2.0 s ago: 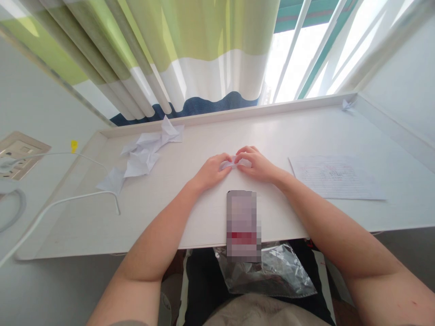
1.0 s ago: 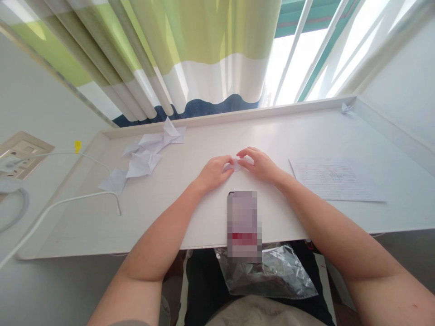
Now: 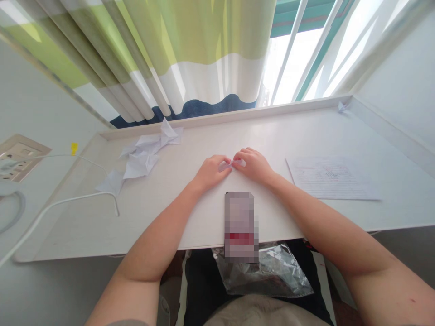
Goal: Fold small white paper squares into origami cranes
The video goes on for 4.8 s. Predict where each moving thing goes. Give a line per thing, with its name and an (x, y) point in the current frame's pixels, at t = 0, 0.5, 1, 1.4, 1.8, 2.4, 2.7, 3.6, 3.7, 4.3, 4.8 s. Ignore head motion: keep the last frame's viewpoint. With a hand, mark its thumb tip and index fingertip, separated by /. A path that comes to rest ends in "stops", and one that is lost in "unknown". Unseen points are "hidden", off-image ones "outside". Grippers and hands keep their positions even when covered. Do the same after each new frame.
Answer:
small white folded origami paper: (232, 165) (232, 164) (232, 168) (234, 164) (239, 162) (239, 167) (241, 166) (242, 164) (243, 164) (239, 158) (236, 161)
left hand: (230, 169)/(230, 165) (230, 169)/(231, 163) (229, 170)/(231, 170) (229, 171)/(235, 169) (231, 173)/(239, 170) (235, 172)/(241, 167) (235, 172)/(240, 167) (237, 175)/(241, 169) (237, 174)/(241, 169) (236, 177)/(242, 169) (233, 181)/(240, 173)
right hand: (234, 163)/(233, 164) (234, 161)/(233, 164) (233, 177)/(226, 165) (235, 164)/(231, 155) (241, 156)/(241, 148) (238, 170)/(231, 157) (235, 171)/(235, 153) (236, 172)/(233, 150) (236, 172)/(234, 148) (237, 161)/(234, 150) (238, 156)/(234, 150)

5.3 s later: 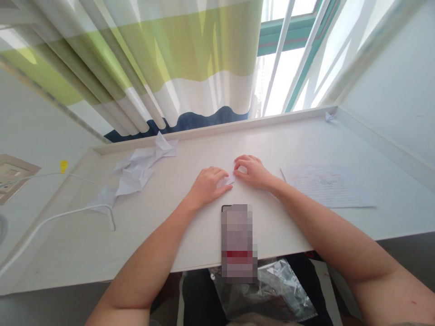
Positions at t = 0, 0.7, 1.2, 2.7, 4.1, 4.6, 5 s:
small white folded origami paper: (232, 176) (229, 169) (222, 165) (226, 171) stops
left hand: (230, 186)/(228, 179) (224, 173)/(226, 174) (224, 165)/(218, 164) (230, 174)/(226, 172) (232, 177)/(230, 175) stops
right hand: (235, 172)/(233, 173) (232, 160)/(235, 166) (229, 168)/(233, 162) (229, 172)/(227, 165) (228, 171)/(225, 169) (228, 170)/(229, 165) (227, 170)/(229, 163)

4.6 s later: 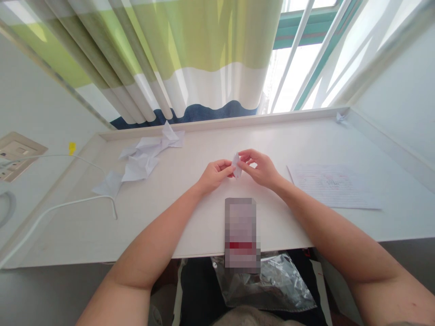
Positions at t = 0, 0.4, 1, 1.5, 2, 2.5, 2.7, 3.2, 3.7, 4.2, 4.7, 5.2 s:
left hand: (239, 167)/(237, 168) (241, 169)/(237, 167) (229, 170)/(226, 165) (229, 173)/(231, 174) (229, 174)/(230, 172) (230, 174)/(230, 172) (230, 174)/(231, 176) (229, 174)/(234, 176) (231, 181)/(234, 175) (232, 178)/(235, 170) (230, 168)/(231, 169) (230, 174)/(231, 171)
right hand: (236, 163)/(237, 158) (234, 163)/(236, 156) (237, 175)/(229, 172) (235, 176)/(232, 177) (234, 173)/(232, 174) (233, 173)/(229, 172) (233, 173)/(230, 176) (232, 171)/(232, 173) (231, 168)/(229, 170) (237, 170)/(234, 171) (236, 168)/(235, 165) (237, 171)/(234, 173)

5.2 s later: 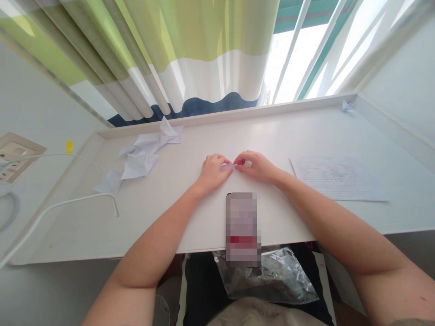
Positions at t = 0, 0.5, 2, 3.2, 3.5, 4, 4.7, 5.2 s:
small white folded origami paper: (230, 166) (231, 164) (232, 167) (233, 162) (233, 161) (231, 158) (236, 157) (236, 155)
left hand: (230, 169)/(231, 166) (228, 167)/(230, 162) (229, 170)/(231, 171) (235, 164)/(232, 164) (234, 162)/(231, 160) (232, 161)/(226, 157) (239, 166)/(230, 160) (240, 166)/(233, 158)
right hand: (237, 166)/(234, 168) (233, 165)/(229, 164) (234, 170)/(231, 174) (232, 163)/(233, 163) (232, 163)/(233, 162) (230, 161)/(234, 159) (235, 153)/(240, 149) (233, 157)/(238, 148)

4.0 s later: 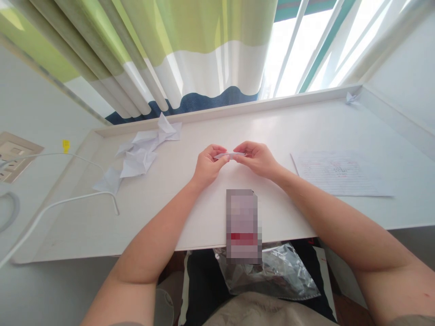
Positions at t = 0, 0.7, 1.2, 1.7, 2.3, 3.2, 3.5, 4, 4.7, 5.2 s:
left hand: (232, 157)/(225, 154) (239, 162)/(230, 156) (240, 163)/(233, 155) (240, 160)/(232, 159) (235, 155)/(230, 158) (234, 159)/(230, 158) (233, 161)/(234, 158) (240, 169)/(236, 155) (237, 161)/(234, 151) (236, 162)/(238, 161)
right hand: (230, 158)/(234, 155) (235, 149)/(239, 145) (232, 153)/(238, 144) (236, 149)/(241, 152) (235, 148)/(235, 150) (233, 155)/(238, 153) (233, 156)/(235, 157) (236, 155)/(235, 155) (234, 159)/(235, 157) (240, 158)/(234, 157)

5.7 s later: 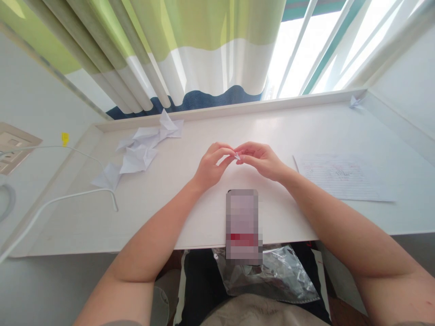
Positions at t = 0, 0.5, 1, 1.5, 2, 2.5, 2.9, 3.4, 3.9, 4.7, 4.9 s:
small white folded origami paper: (237, 156) (235, 157) (236, 156) (237, 157) (237, 157) (235, 152) (235, 147) (237, 150) (236, 149) (240, 148) (240, 147)
left hand: (234, 157)/(236, 157) (233, 156)/(234, 156) (235, 155)/(234, 156) (234, 157)/(235, 160) (236, 156)/(236, 157) (236, 153)/(235, 154) (236, 151)/(235, 152) (239, 152)/(232, 148) (240, 153)/(231, 143) (242, 160)/(235, 153) (240, 159)/(236, 154)
right hand: (237, 157)/(234, 156) (237, 157)/(235, 158) (235, 156)/(236, 158) (235, 157)/(238, 160) (235, 157)/(237, 159) (238, 154)/(237, 156) (238, 152)/(238, 155) (234, 150)/(239, 148) (235, 152)/(238, 154) (242, 143)/(244, 146) (239, 150)/(247, 138)

